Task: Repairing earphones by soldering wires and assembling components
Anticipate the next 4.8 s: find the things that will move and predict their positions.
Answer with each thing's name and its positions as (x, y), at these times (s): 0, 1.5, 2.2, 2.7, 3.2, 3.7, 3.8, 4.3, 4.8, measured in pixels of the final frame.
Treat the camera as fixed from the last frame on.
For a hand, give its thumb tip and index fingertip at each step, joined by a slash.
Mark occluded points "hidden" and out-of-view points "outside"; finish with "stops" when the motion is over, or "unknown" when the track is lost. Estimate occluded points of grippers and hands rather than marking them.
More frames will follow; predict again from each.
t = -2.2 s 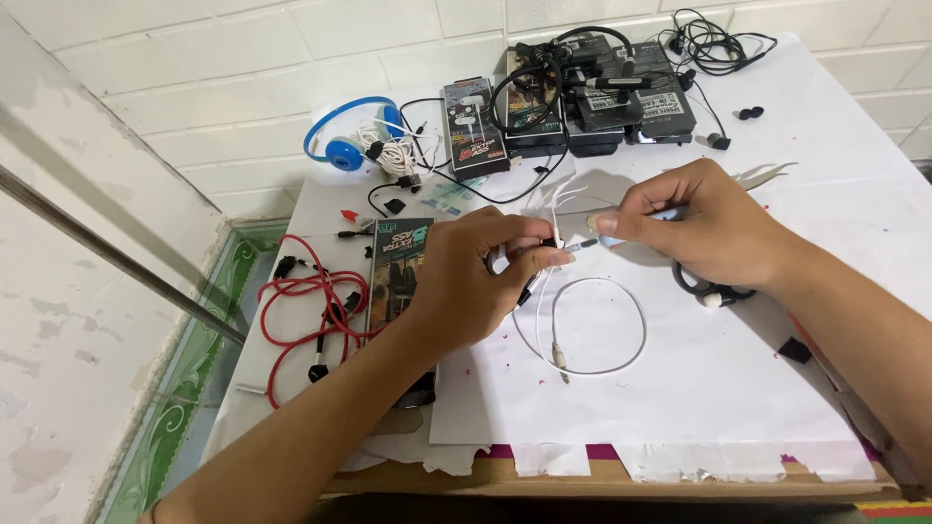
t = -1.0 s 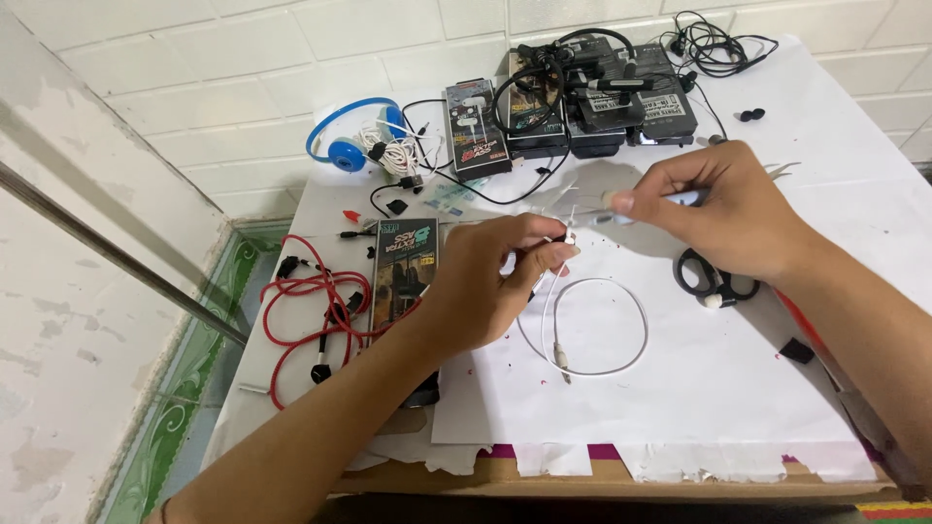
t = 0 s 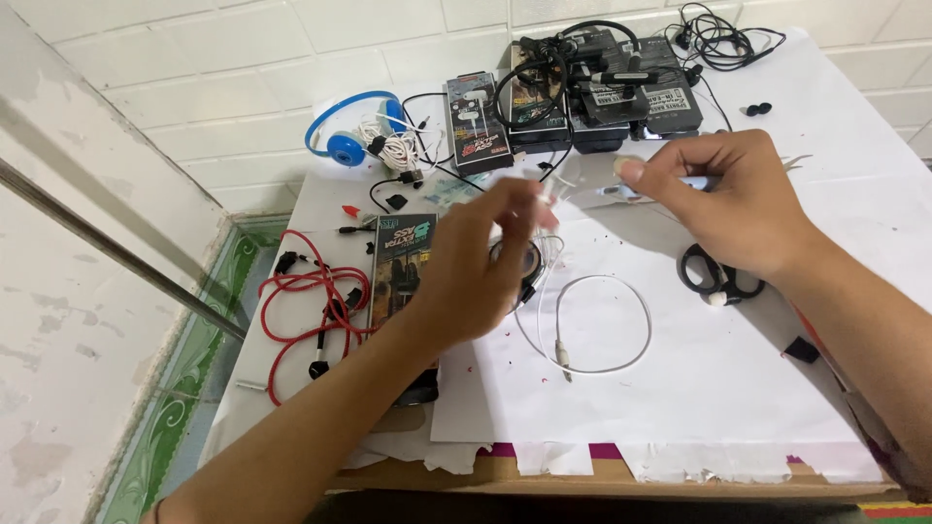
light blue craft knife: (658, 186) (723, 87) (654, 141) (647, 146) (700, 97) outside (856, 43) (672, 130) (634, 153)
white earphone cable: (561, 262) (599, 246) (600, 246) (579, 209) (566, 185) (576, 134) (584, 133) (582, 196) (567, 215)
left hand: (538, 212)/(545, 205) (460, 168)/(470, 218) (555, 282)/(547, 272) (498, 183)/(502, 178) (425, 143)/(429, 148) (385, 122)/(375, 159) (400, 132)/(387, 168) (552, 234)/(567, 204) (602, 279)/(592, 248)
right hand: (630, 173)/(634, 195) (665, 141)/(704, 151) (625, 201)/(657, 195) (632, 213)/(659, 197) (671, 150)/(661, 156) (879, 47)/(871, 50) (832, 57)/(805, 73) (708, 90)/(666, 158) (675, 121)/(611, 184)

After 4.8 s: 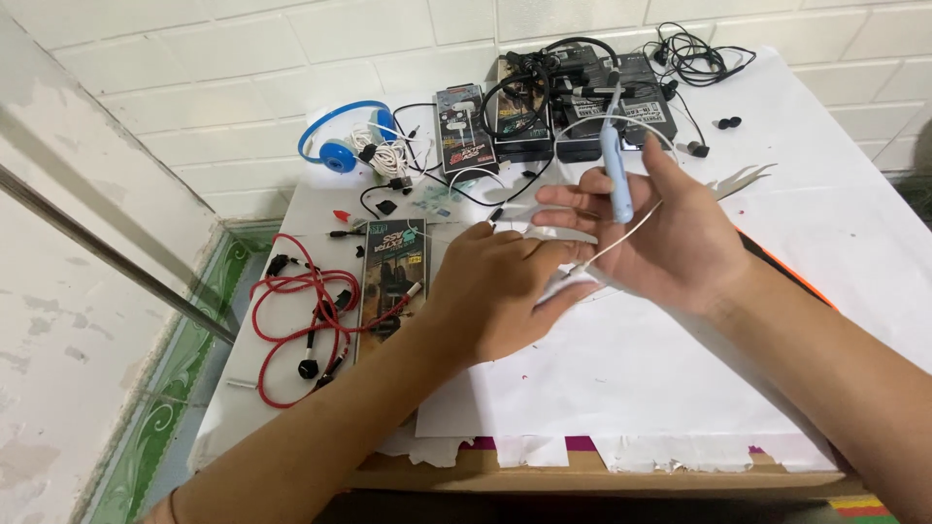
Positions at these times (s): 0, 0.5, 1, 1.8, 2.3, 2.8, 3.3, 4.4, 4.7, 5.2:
light blue craft knife: (613, 160) (607, 217) (576, 222) (580, 216) (578, 211) (575, 217) (575, 220) (574, 225) (574, 229) (582, 218)
white earphone cable: (550, 218) (514, 190) (527, 199) (514, 197) (516, 196) (516, 201) (511, 206) (519, 210) stops
left hand: (584, 280)/(575, 250) (496, 211)/(479, 231) (520, 232)/(519, 227) (516, 225)/(508, 225) (516, 222)/(503, 228) (519, 229)/(506, 233) (513, 235)/(502, 236) (515, 230)/(499, 231) (520, 225)/(495, 247) (517, 222)/(499, 232)
right hand: (652, 131)/(590, 189) (597, 200)/(638, 259) (580, 225)/(578, 255) (577, 229)/(560, 212) (579, 223)/(560, 202) (575, 227)/(558, 209) (573, 220)/(560, 202) (576, 232)/(558, 214) (575, 234)/(558, 218) (577, 224)/(569, 210)

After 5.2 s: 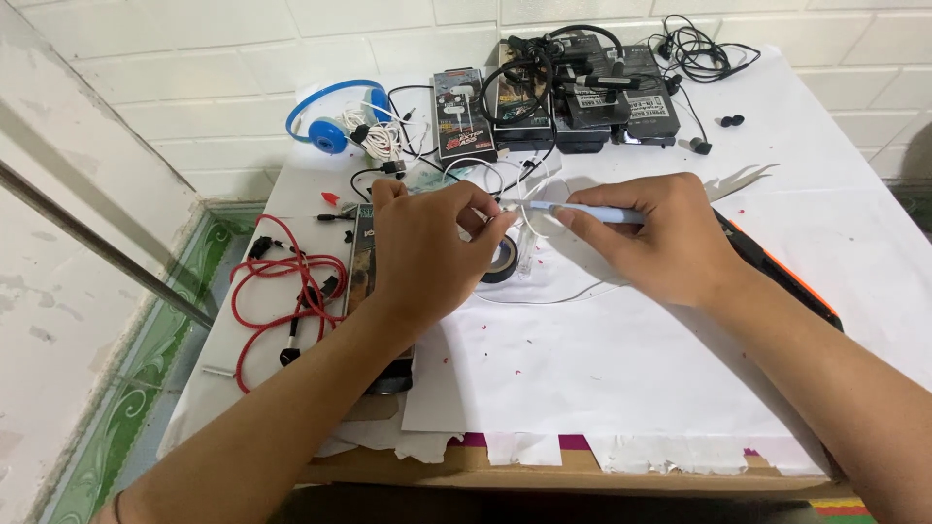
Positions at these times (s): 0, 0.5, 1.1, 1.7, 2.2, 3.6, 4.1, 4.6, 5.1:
left hand: (514, 213)/(495, 222) (510, 209)/(503, 207) (505, 195)/(508, 185) (516, 207)/(508, 199) (513, 208)/(504, 208) (516, 212)/(504, 213) (516, 202)/(486, 140) (525, 207)/(470, 122) (527, 212)/(470, 126)
right hand: (575, 217)/(568, 203) (576, 218)/(568, 208) (585, 207)/(575, 207) (587, 203)/(577, 210) (582, 210)/(572, 219) (585, 206)/(575, 213) (575, 207)/(574, 202) stops

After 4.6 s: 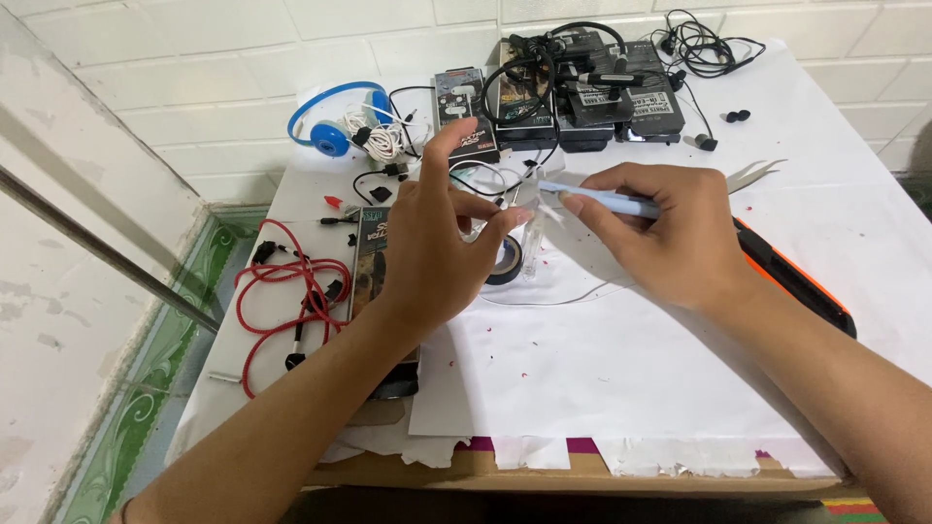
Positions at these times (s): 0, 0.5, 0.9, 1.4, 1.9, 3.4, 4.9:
light blue craft knife: (590, 196) (590, 194) (584, 206) (585, 206) (573, 206) stops
left hand: (526, 207)/(469, 122) (528, 212)/(468, 126) (527, 212)/(473, 127) (528, 214)/(476, 129) (532, 221)/(482, 129) (533, 227)/(495, 136) (525, 227)/(496, 136)
right hand: (575, 208)/(578, 196) (574, 205)/(579, 193) (574, 210)/(579, 198) (576, 210)/(581, 203) (570, 217)/(572, 203) (562, 226)/(566, 211) (562, 224)/(563, 211)

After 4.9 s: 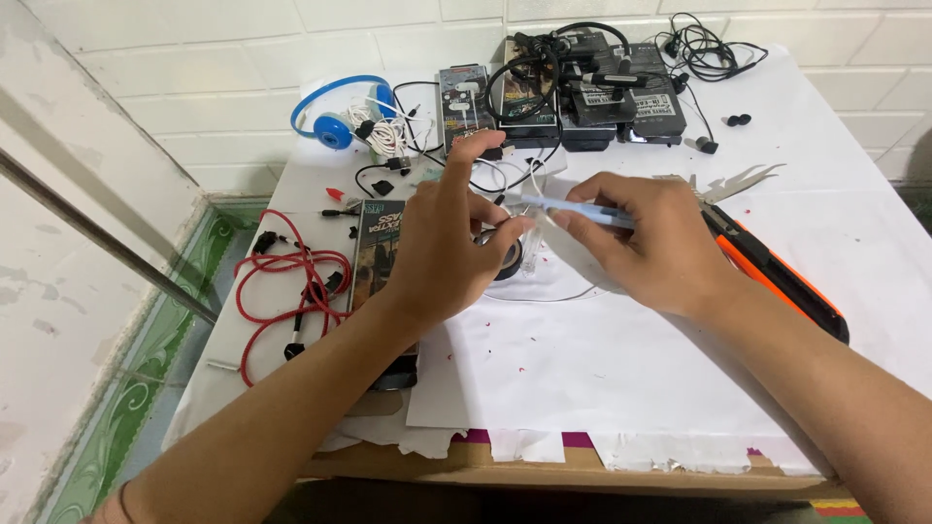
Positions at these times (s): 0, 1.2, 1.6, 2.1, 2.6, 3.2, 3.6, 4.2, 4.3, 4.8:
light blue craft knife: (571, 208) (585, 204) (583, 212) (583, 207) (584, 209) (586, 205) (580, 216) (586, 206) (579, 217) (585, 170)
left hand: (527, 226)/(501, 135) (514, 212)/(478, 111) (512, 212)/(476, 116) (512, 214)/(481, 120) (514, 217)/(498, 134) (508, 212)/(509, 187) (504, 211)/(503, 197) (505, 197)/(503, 186) (504, 188)/(501, 179) (503, 206)/(501, 204)
right hand: (564, 224)/(566, 211) (579, 197)/(564, 216) (575, 207)/(565, 221) (572, 203)/(564, 217) (571, 208)/(562, 218) (576, 192)/(571, 225) (572, 202)/(566, 232) (578, 201)/(574, 228) (576, 209)/(578, 233) (603, 167)/(583, 214)

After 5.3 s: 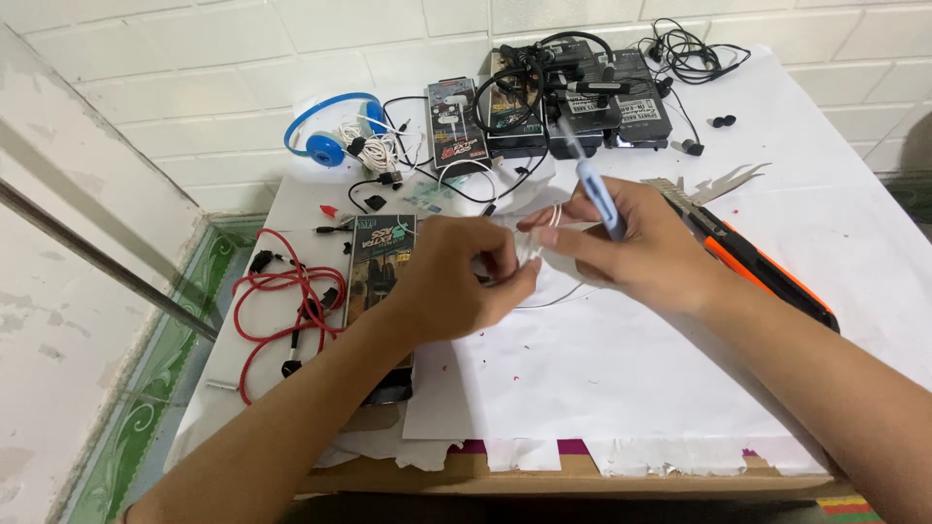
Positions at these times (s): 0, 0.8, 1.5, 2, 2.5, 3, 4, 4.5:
light blue craft knife: (594, 189) (627, 139) (574, 215) (572, 238) (570, 224) (572, 213) stops
white earphone cable: (530, 239) (513, 213) (517, 222) (512, 235) (513, 224) (518, 220) (516, 222) (515, 233)
left hand: (531, 267)/(507, 286) (510, 235)/(518, 242) (526, 261)/(526, 207) (525, 263)/(516, 178) (528, 256)/(507, 157) (530, 250)/(499, 153) (522, 254)/(518, 193) (526, 238)/(523, 201)
right hand: (546, 231)/(599, 230) (625, 142)/(626, 214) (562, 217)/(577, 252) (559, 238)/(570, 266) (558, 219)/(574, 252) (560, 209)/(576, 240) stops

